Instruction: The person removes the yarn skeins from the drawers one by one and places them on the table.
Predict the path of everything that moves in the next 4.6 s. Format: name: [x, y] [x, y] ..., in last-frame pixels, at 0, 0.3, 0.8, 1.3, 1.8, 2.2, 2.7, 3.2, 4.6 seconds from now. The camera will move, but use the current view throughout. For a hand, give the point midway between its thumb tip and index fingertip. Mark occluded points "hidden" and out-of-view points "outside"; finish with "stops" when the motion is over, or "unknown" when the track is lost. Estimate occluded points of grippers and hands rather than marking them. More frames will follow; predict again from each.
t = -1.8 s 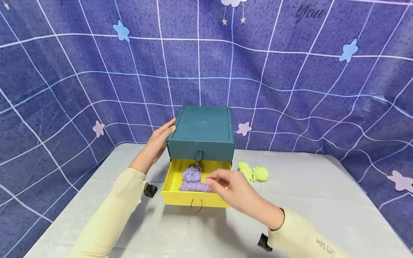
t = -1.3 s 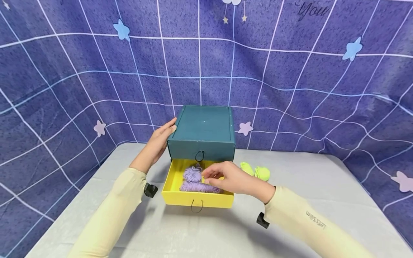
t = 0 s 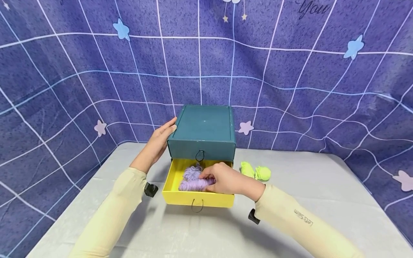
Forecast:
long purple yarn skein: [200, 184] [201, 179] [206, 171] [218, 164] [239, 150] [258, 142] [275, 149] [279, 163] [275, 177]
right hand: [198, 184] [199, 180] [206, 174] [218, 166] [238, 155] [257, 147] [272, 151] [277, 164] [274, 179]

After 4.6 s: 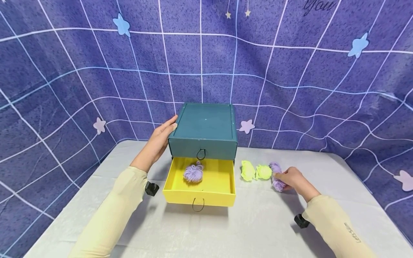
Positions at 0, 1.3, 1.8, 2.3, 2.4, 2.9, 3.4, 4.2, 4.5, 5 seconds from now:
small purple yarn ball: [193, 173] [193, 173] [193, 173] [193, 173] [193, 173] [193, 177] [199, 180] [203, 178] [205, 179] [211, 175]
right hand: [275, 178] [250, 158] [216, 171] [193, 175] [190, 176] [186, 181] [190, 185] [195, 181] [196, 183] [202, 178]

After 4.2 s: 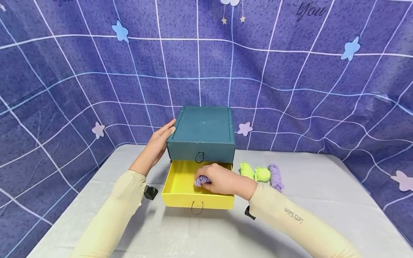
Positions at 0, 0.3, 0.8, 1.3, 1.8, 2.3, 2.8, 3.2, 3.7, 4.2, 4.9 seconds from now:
small purple yarn ball: [202, 181] [204, 181] [209, 177] [218, 171] [233, 168] [263, 162] [283, 162] [291, 168] [291, 175] stops
right hand: [194, 183] [195, 185] [200, 180] [209, 174] [225, 170] [255, 162] [275, 162] [285, 165] [286, 171] [285, 172] [289, 173]

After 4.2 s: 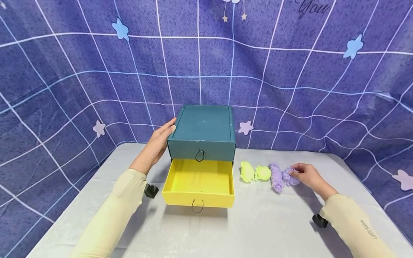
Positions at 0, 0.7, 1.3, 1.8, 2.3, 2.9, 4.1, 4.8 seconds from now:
right hand: [286, 171] [289, 172] [285, 157] [269, 155] [253, 161] [231, 177] [191, 217] [193, 205]

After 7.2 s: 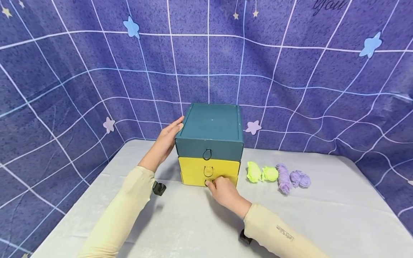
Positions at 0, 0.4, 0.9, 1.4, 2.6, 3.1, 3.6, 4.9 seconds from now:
red yarn skein: hidden hidden hidden [207, 196] [207, 196] [207, 196] [207, 198] [221, 188]
yellow drawer with loop handle: [208, 181] [208, 180] [208, 184] [206, 192] [206, 198] stops
right hand: [206, 189] [205, 190] [204, 199] [203, 214] [202, 215] [202, 194] [198, 200] [211, 188]

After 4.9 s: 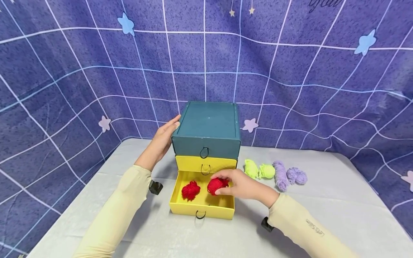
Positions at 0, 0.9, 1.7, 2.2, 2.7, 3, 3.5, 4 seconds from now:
red yarn skein: [218, 186] [253, 178] [300, 165] [317, 172] [316, 178] stops
right hand: [208, 186] [246, 178] [295, 163] [311, 170] [312, 176] [311, 174] [309, 165] [299, 163]

